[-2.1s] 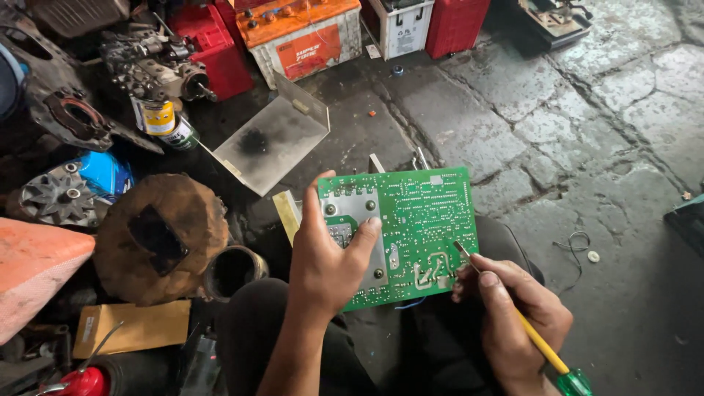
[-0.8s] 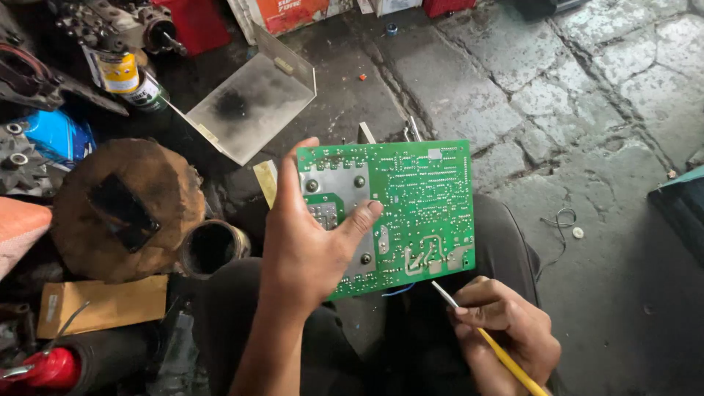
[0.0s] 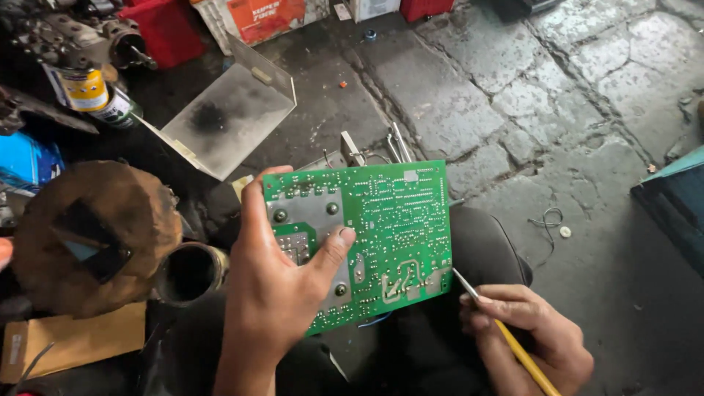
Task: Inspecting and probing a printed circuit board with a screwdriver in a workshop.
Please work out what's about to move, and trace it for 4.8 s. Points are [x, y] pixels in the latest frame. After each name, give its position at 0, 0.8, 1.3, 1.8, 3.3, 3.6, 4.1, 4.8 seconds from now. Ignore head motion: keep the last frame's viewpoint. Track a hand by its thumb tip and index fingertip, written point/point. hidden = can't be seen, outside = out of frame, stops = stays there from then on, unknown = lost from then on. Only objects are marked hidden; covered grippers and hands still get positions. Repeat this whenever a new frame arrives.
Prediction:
green circuit board: [363, 242] [361, 246] [350, 246] [347, 248] stops
yellow screwdriver with green handle: [530, 365] [501, 370] [455, 388] [447, 389] [457, 385] [500, 371] [514, 327] [505, 352]
left hand: [348, 232]/[294, 173] [321, 240]/[290, 173] [321, 241]/[282, 174] [318, 243]/[279, 175] [318, 239]/[287, 182] [316, 239]/[284, 182] [318, 240]/[281, 181] [316, 243]/[273, 180]
right hand: [481, 312]/[482, 301] [460, 326]/[452, 306] [417, 351]/[415, 333] [407, 354]/[401, 331] [417, 347]/[406, 324] [442, 330]/[425, 302] [428, 310]/[403, 302] [413, 315]/[392, 306]

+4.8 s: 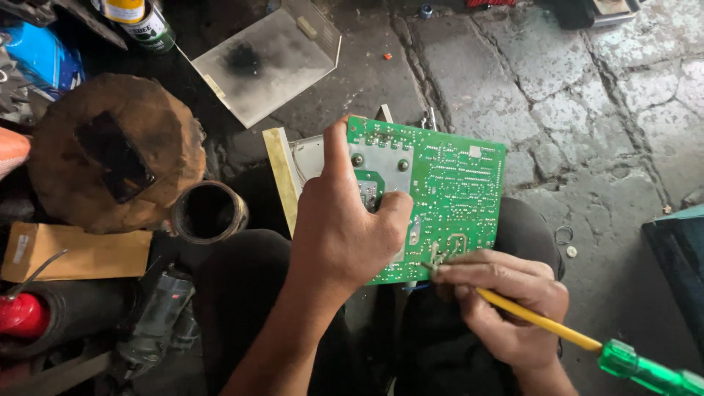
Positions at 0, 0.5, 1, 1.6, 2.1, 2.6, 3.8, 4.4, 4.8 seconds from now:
green circuit board: [419, 205] [419, 205] [423, 206] [424, 206] [435, 211] stops
yellow screwdriver with green handle: [567, 332] [569, 329] [574, 328] [593, 350] [505, 352] [440, 354] [565, 359] [565, 345] [566, 337]
left hand: [393, 190]/[359, 116] [394, 192]/[363, 119] [395, 193]/[364, 120] [396, 192]/[371, 128] [404, 192]/[376, 126] stops
right hand: [467, 283]/[448, 270] [465, 283]/[445, 272] [466, 281]/[449, 273] [482, 313]/[464, 304] [425, 354]/[463, 369] [442, 348]/[481, 376] [474, 297]/[460, 284] [471, 293]/[455, 281] [468, 290]/[453, 278]

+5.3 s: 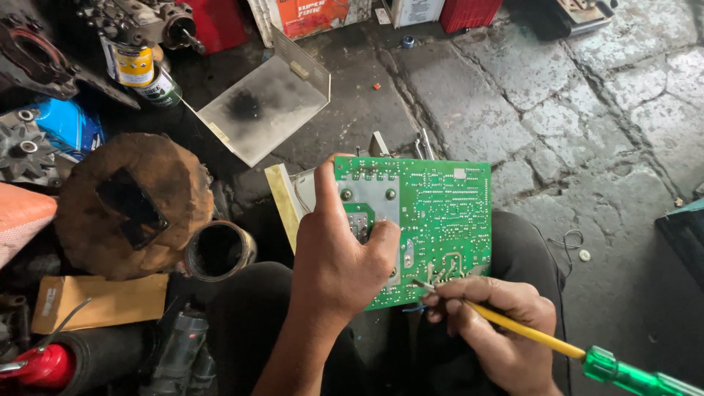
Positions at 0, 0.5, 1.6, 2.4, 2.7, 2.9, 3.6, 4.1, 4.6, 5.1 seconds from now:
green circuit board: [411, 231] [411, 231] [411, 230] [411, 231] [412, 233] [411, 233] [419, 233] [418, 235] [438, 301] [435, 300]
yellow screwdriver with green handle: [553, 342] [553, 338] [555, 325] [559, 328] [560, 333] [572, 330] [562, 352] [546, 352] [605, 345] [603, 309]
left hand: [383, 218]/[351, 160] [381, 218]/[353, 160] [384, 217]/[352, 159] [384, 217]/[352, 158] [384, 218]/[354, 160] [383, 219]/[353, 160] [389, 220]/[367, 163] [391, 212]/[374, 168] [420, 260]/[405, 214] [429, 274]/[410, 208]
right hand: [459, 305]/[441, 294] [457, 300]/[439, 288] [458, 298]/[440, 286] [458, 300]/[442, 291] [460, 300]/[441, 291] [463, 302]/[447, 294] [478, 296]/[464, 278] [471, 301]/[458, 283] [497, 288]/[494, 263] [475, 254]/[471, 242]

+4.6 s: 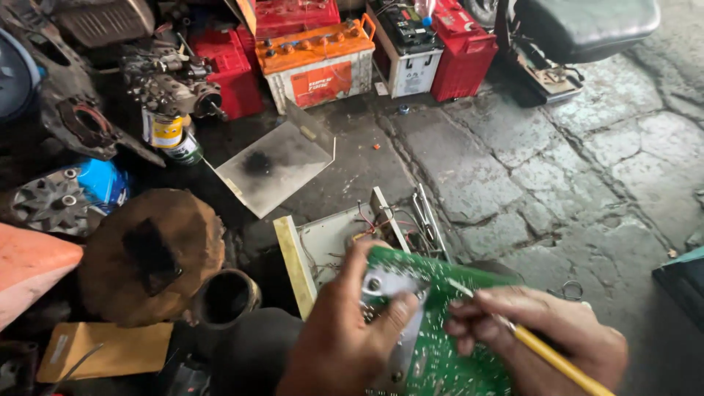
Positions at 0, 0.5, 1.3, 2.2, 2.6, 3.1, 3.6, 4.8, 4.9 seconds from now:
yellow screwdriver with green handle: [570, 370] [574, 343] [541, 356] [535, 363] [557, 370] [556, 364] [545, 362] [518, 366] [514, 366]
left hand: [410, 295]/[397, 255] [420, 310]/[403, 252] [426, 313]/[407, 257] [417, 305]/[400, 259] [423, 300]/[397, 260] [425, 302]/[399, 259] [430, 306]/[398, 261] [418, 315]/[401, 278] [419, 316]/[401, 278]
right hand: [478, 321]/[473, 297] [462, 294]/[457, 282] [452, 300]/[452, 291] [467, 326]/[456, 302] [482, 350]/[471, 335] [484, 335]/[471, 323] [481, 342]/[471, 325] [460, 323]/[452, 306] [459, 327]/[450, 308]

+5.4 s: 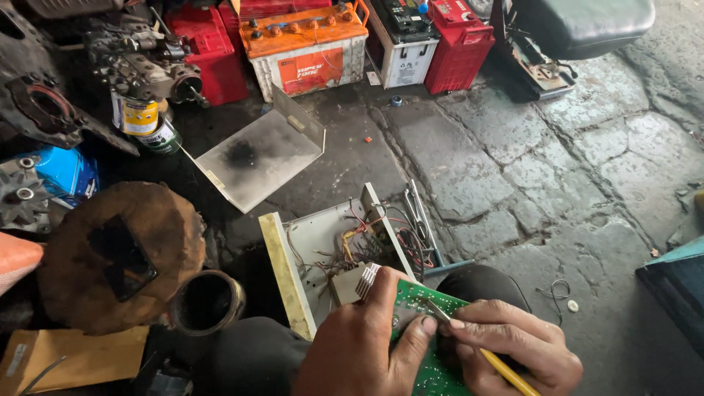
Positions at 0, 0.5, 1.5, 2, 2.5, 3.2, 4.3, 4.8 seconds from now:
green circuit board: [429, 354] [426, 361] [364, 312] [426, 369] [429, 367] stops
yellow screwdriver with green handle: [512, 376] [546, 374] outside [593, 387] outside [582, 385] stops
left hand: [428, 321]/[407, 287] [431, 334]/[409, 300] [348, 264]/[335, 247] [440, 320]/[412, 290] [440, 333]/[411, 292] stops
right hand: [466, 334]/[459, 321] [494, 350]/[491, 323] [652, 359]/[626, 339] [500, 349]/[485, 335] [491, 330]/[481, 326] [478, 322]/[471, 322] [475, 324]/[468, 320] [478, 331]/[471, 324]

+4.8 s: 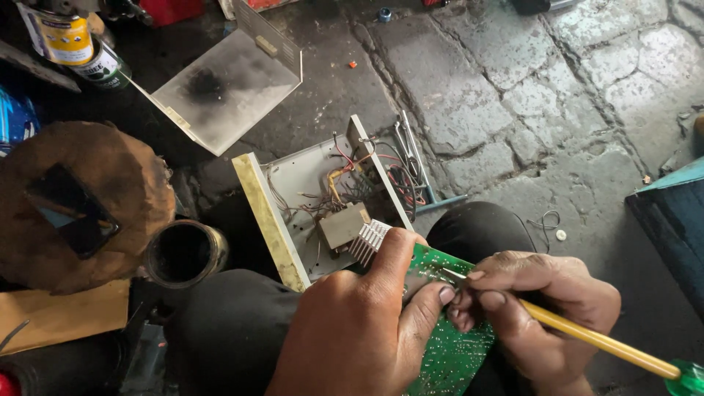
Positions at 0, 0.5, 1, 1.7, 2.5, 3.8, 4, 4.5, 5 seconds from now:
green circuit board: [436, 330] [435, 327] [402, 276] [398, 275] [454, 246] [514, 280] [488, 237] [448, 231] [449, 234]
yellow screwdriver with green handle: [611, 345] [608, 356] [615, 281] hidden hidden hidden hidden hidden hidden
left hand: [444, 295]/[412, 241] [444, 291]/[412, 245] [297, 211]/[344, 202] [205, 238]/[314, 196] [395, 279]/[342, 192] [394, 272]/[313, 180] [395, 273]/[332, 170] [369, 236]/[351, 173] [367, 243]/[349, 177]
right hand: [490, 287]/[480, 279] [485, 290]/[476, 284] [571, 259]/[548, 273] [526, 261]/[525, 254] [505, 233]/[527, 209] [543, 344]/[576, 334] [542, 229]/[563, 205] [514, 202]/[525, 160] [509, 203]/[520, 159]

